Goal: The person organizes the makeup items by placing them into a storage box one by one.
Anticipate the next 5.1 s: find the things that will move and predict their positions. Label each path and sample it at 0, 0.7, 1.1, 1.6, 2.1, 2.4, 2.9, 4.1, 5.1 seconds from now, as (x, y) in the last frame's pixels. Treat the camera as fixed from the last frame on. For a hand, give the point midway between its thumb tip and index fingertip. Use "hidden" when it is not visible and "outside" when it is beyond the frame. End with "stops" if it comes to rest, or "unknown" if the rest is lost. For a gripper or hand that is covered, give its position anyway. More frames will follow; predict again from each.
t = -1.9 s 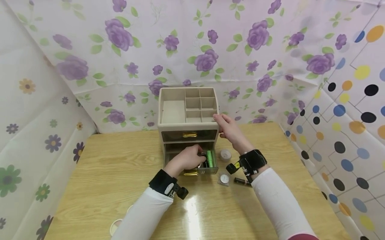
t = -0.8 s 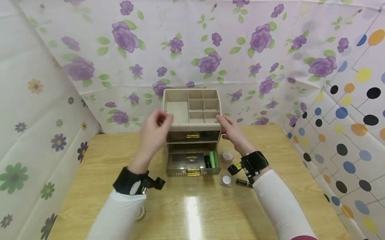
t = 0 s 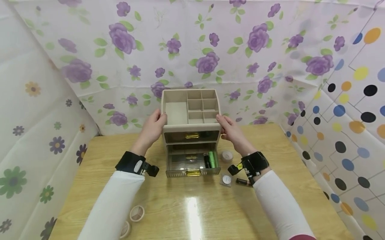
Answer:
black lipstick with metallic band: (243, 182) (243, 182) (243, 182) (242, 182) (243, 181) (242, 178) (222, 160) (198, 156) (199, 158)
right hand: (215, 120) (242, 163) (238, 181) (238, 180) (238, 178) (235, 168) (215, 151) (192, 155) (195, 158)

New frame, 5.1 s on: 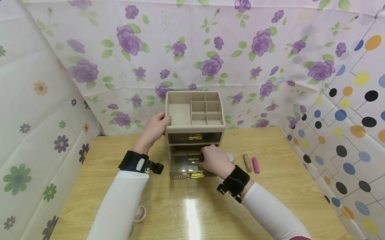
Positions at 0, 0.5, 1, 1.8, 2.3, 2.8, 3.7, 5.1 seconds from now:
right hand: (198, 159) (197, 158) (196, 155) (199, 152) (217, 147) (249, 149) (253, 159) (256, 157)

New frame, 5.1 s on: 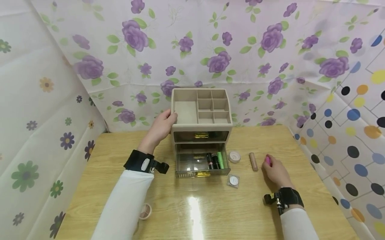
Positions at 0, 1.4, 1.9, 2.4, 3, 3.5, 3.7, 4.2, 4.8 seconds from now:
pink lip balm tube: (268, 161) (235, 152) (212, 155) (203, 156) stops
right hand: (262, 156) (228, 144) (206, 147) (196, 153) (197, 155) (197, 158) (198, 160) (198, 157) (197, 157)

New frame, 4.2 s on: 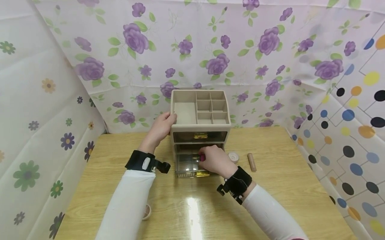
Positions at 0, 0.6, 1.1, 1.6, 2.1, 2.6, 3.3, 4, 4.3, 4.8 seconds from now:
right hand: (197, 158) (196, 157) (195, 155) (213, 152) (245, 152) (248, 153) stops

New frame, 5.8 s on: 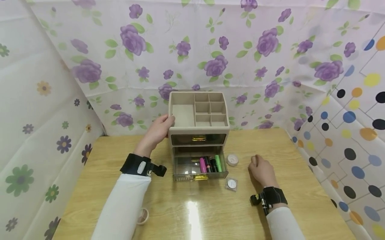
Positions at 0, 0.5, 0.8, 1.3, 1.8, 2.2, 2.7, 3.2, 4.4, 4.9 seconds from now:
beige lipstick tube: (254, 161) (257, 161) (253, 156) (234, 154) (209, 159) (199, 161) (194, 160) (196, 161) (203, 163) (203, 163)
right hand: (251, 158) (252, 156) (249, 147) (229, 142) (204, 149) (193, 151) (188, 157) (190, 159) (195, 153) (212, 178)

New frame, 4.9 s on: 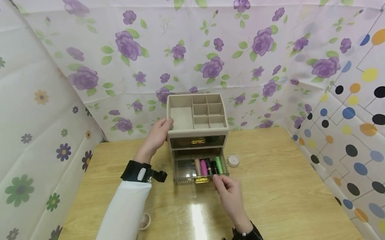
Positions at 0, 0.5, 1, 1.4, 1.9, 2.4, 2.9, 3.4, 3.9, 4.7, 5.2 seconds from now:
clear drawer with gold handle: (201, 175) (201, 175) (201, 175) (199, 171) (198, 160) (198, 155) stops
right hand: (212, 180) (202, 186) (201, 183) (199, 178) (198, 163) (197, 155) (196, 154) (198, 160) (195, 163) (196, 164) (196, 171)

